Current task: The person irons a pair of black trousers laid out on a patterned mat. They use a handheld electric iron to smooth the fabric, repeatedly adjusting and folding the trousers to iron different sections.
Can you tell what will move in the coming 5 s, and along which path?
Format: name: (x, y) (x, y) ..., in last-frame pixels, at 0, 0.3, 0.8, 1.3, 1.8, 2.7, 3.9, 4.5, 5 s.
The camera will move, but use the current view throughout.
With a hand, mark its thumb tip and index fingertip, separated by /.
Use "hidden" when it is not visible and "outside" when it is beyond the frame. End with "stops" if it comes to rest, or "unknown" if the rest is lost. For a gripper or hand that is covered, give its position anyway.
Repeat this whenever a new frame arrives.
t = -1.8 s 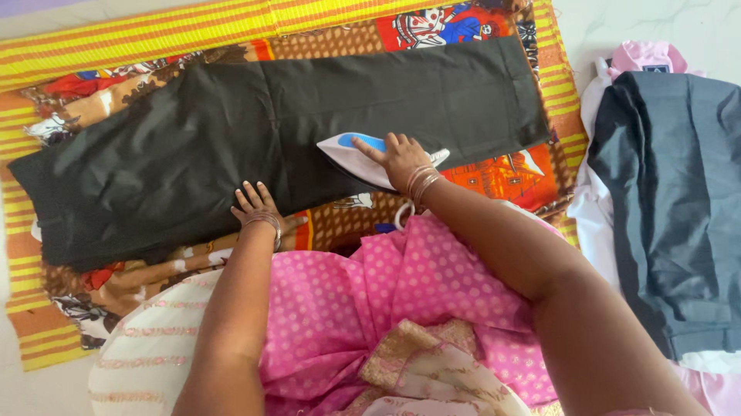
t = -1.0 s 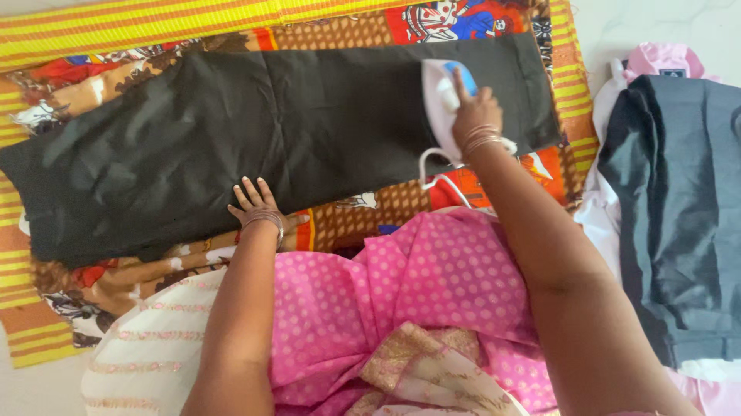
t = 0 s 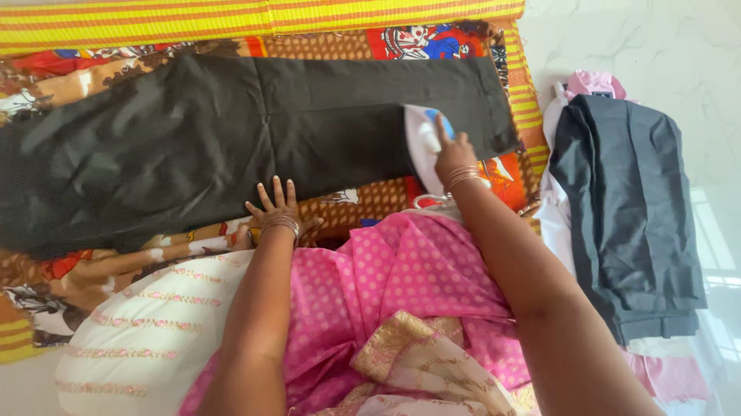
white and blue electric iron: (430, 146) (377, 155) (484, 131) (475, 136) (502, 119) (518, 136) (470, 137) (461, 92) (442, 139)
right hand: (444, 157)/(440, 116) (401, 162)/(371, 128) (489, 140)/(510, 97) (478, 146)/(504, 109) (511, 123)/(530, 89) (526, 144)/(546, 109) (478, 147)/(492, 108) (472, 97)/(484, 57) (455, 150)/(459, 110)

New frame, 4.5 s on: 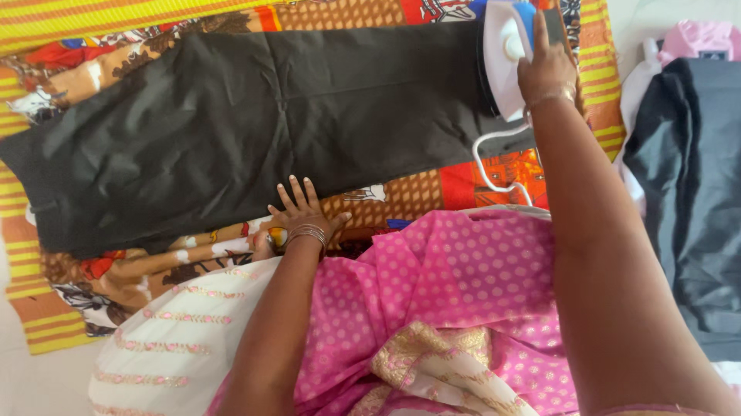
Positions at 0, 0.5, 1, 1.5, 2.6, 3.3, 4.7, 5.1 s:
white and blue electric iron: (509, 58) (480, 121) (465, 81) (421, 138) (405, 169) (511, 83) (488, 138) (368, 154)
right hand: (524, 64)/(544, 11) (495, 134)/(503, 86) (482, 89)/(486, 42) (446, 145)/(433, 111) (426, 175)/(409, 147) (519, 93)/(542, 41) (498, 151)/(511, 109) (387, 159)/(368, 130)

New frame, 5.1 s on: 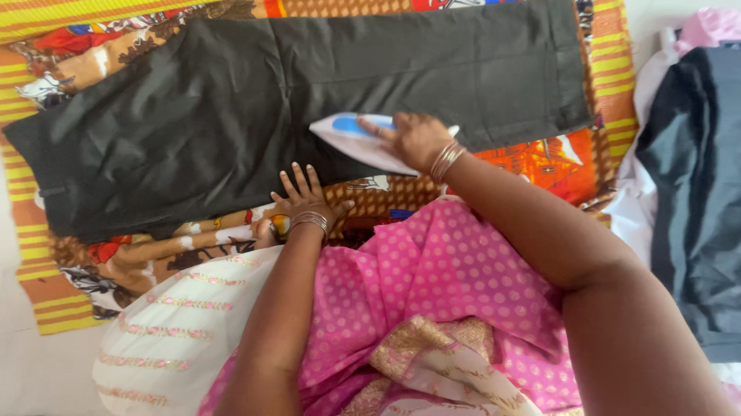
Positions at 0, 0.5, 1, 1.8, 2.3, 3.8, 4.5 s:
white and blue electric iron: (365, 141) (541, 65) (389, 103) (401, 94) (429, 122) (375, 46) (389, 122)
left hand: (354, 203)/(308, 164) (351, 203)/(306, 164) (354, 203)/(308, 165) (357, 203)/(313, 164) (250, 214)/(234, 203) (203, 187)/(192, 198) (225, 192)/(217, 184)
right hand: (384, 146)/(365, 117) (541, 67)/(576, 20) (410, 111)/(403, 75) (422, 101)/(432, 91) (442, 128)/(443, 89) (386, 48)/outside (400, 134)/(408, 86)

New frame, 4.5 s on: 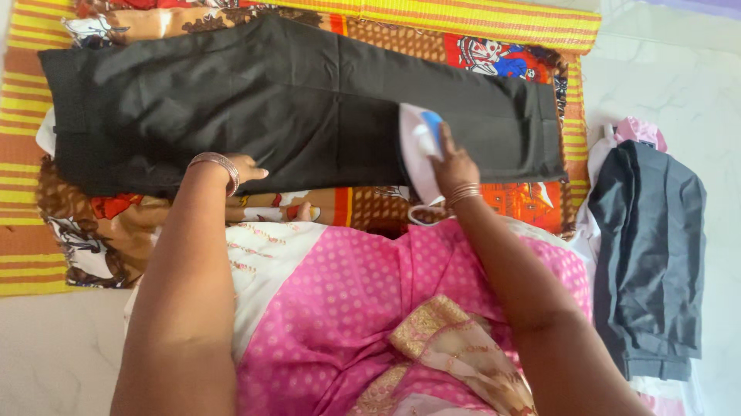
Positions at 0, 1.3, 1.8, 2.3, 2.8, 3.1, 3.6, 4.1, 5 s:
white and blue electric iron: (424, 148) (437, 158) (535, 149) (451, 165) (522, 148) (481, 145) (422, 131) (485, 142) (499, 143)
left hand: (264, 175)/(250, 168) (262, 188)/(246, 175) (275, 199)/(254, 185) (282, 197)/(261, 180) (330, 205)/(312, 186) (336, 204)/(324, 173) stops
right hand: (430, 159)/(447, 124) (449, 171)/(460, 134) (534, 154)/(564, 127) (457, 176)/(468, 138) (522, 150)/(547, 124) (484, 155)/(505, 121) (437, 142)/(438, 107) (491, 153)/(509, 118) (500, 150)/(525, 120)

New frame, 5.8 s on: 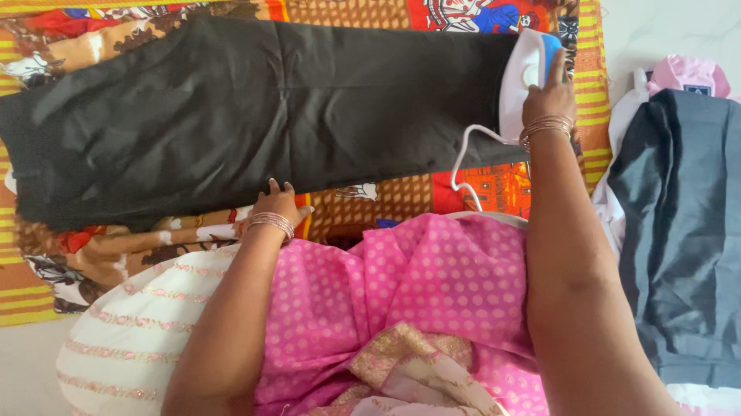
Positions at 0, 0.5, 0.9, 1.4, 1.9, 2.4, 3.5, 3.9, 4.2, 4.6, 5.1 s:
white and blue electric iron: (528, 84) (332, 149) (406, 110) (451, 139) (416, 148) (546, 99) (712, 119) (568, 79) (510, 89) (401, 131) (437, 131)
black trousers: (280, 112) (280, 112) (280, 112) (280, 112) (276, 102) (284, 111) (439, 97) (420, 93) (441, 91) stops
left hand: (312, 208)/(287, 181) (309, 210)/(288, 182) (305, 205)/(286, 180) (192, 157)/(156, 190) (131, 172)/(152, 193) (106, 169)/(138, 173) (426, 168)/(430, 136) (381, 196)/(383, 189) (353, 177)/(336, 150) (352, 184)/(327, 155) (354, 184)/(329, 155)
right hand: (530, 87)/(566, 43) (347, 157)/(328, 123) (422, 119)/(426, 76) (459, 150)/(474, 102) (433, 159)/(441, 112) (553, 121)/(599, 91) (733, 135)/outside (571, 110)/(637, 70) (505, 124)/(547, 75) (417, 140)/(406, 104) (446, 146)/(448, 103)

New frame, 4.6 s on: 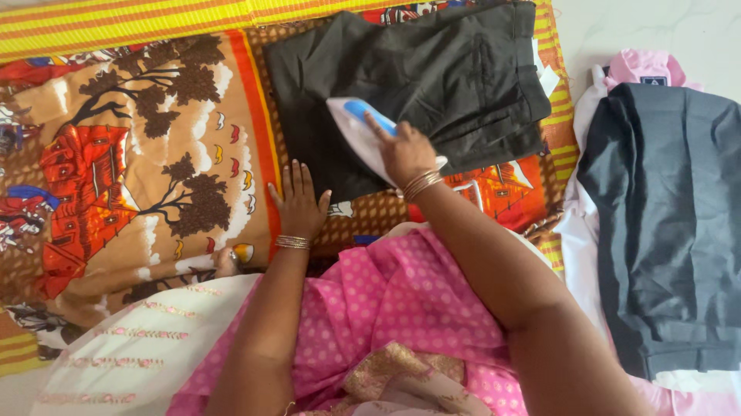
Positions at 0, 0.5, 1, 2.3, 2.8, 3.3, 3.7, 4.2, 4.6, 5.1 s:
white and blue electric iron: (368, 136) (404, 133) (428, 100) (387, 104) (717, 168) (638, 177) (600, 182) (591, 181) (596, 187) (596, 187)
right hand: (385, 144)/(369, 110) (415, 147)/(411, 104) (430, 112)/(432, 67) (400, 118)/(393, 71) (654, 229)/(731, 212) unknown

